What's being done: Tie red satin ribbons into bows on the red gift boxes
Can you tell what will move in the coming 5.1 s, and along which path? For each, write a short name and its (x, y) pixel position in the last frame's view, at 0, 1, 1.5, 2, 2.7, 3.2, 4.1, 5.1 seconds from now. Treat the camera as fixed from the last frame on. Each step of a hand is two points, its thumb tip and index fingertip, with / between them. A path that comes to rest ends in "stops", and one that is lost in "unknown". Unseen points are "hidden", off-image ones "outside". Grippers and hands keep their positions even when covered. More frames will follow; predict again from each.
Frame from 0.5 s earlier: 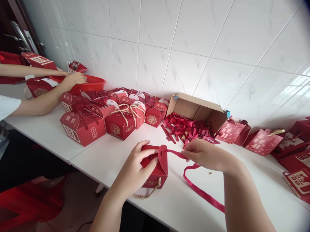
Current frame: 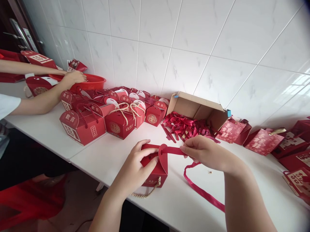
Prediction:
small red gift box with gold rope handle: (156, 169) (154, 169) (157, 168) (155, 173) (155, 179) (155, 178) (161, 168) (161, 168)
red satin ribbon: (186, 170) (181, 175) (175, 173) (170, 172) (169, 181) (168, 179) (161, 159) (159, 157)
left hand: (157, 156)/(160, 150) (149, 146)/(151, 148) (154, 153)/(153, 142) (142, 141)/(151, 140) (144, 142)/(149, 145) (150, 145)/(151, 153) (114, 161)/(113, 162) (145, 149)/(147, 147)
right hand: (182, 150)/(191, 159) (159, 149)/(154, 147) unknown

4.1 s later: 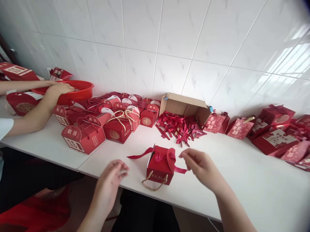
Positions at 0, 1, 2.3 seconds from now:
red satin ribbon: (158, 157) (157, 156) (161, 149)
left hand: (121, 165)/(120, 165) (145, 151)/(146, 149) (127, 146)/(126, 146)
right hand: (182, 153)/(181, 162) (177, 158)/(173, 174) (196, 156)/(196, 153)

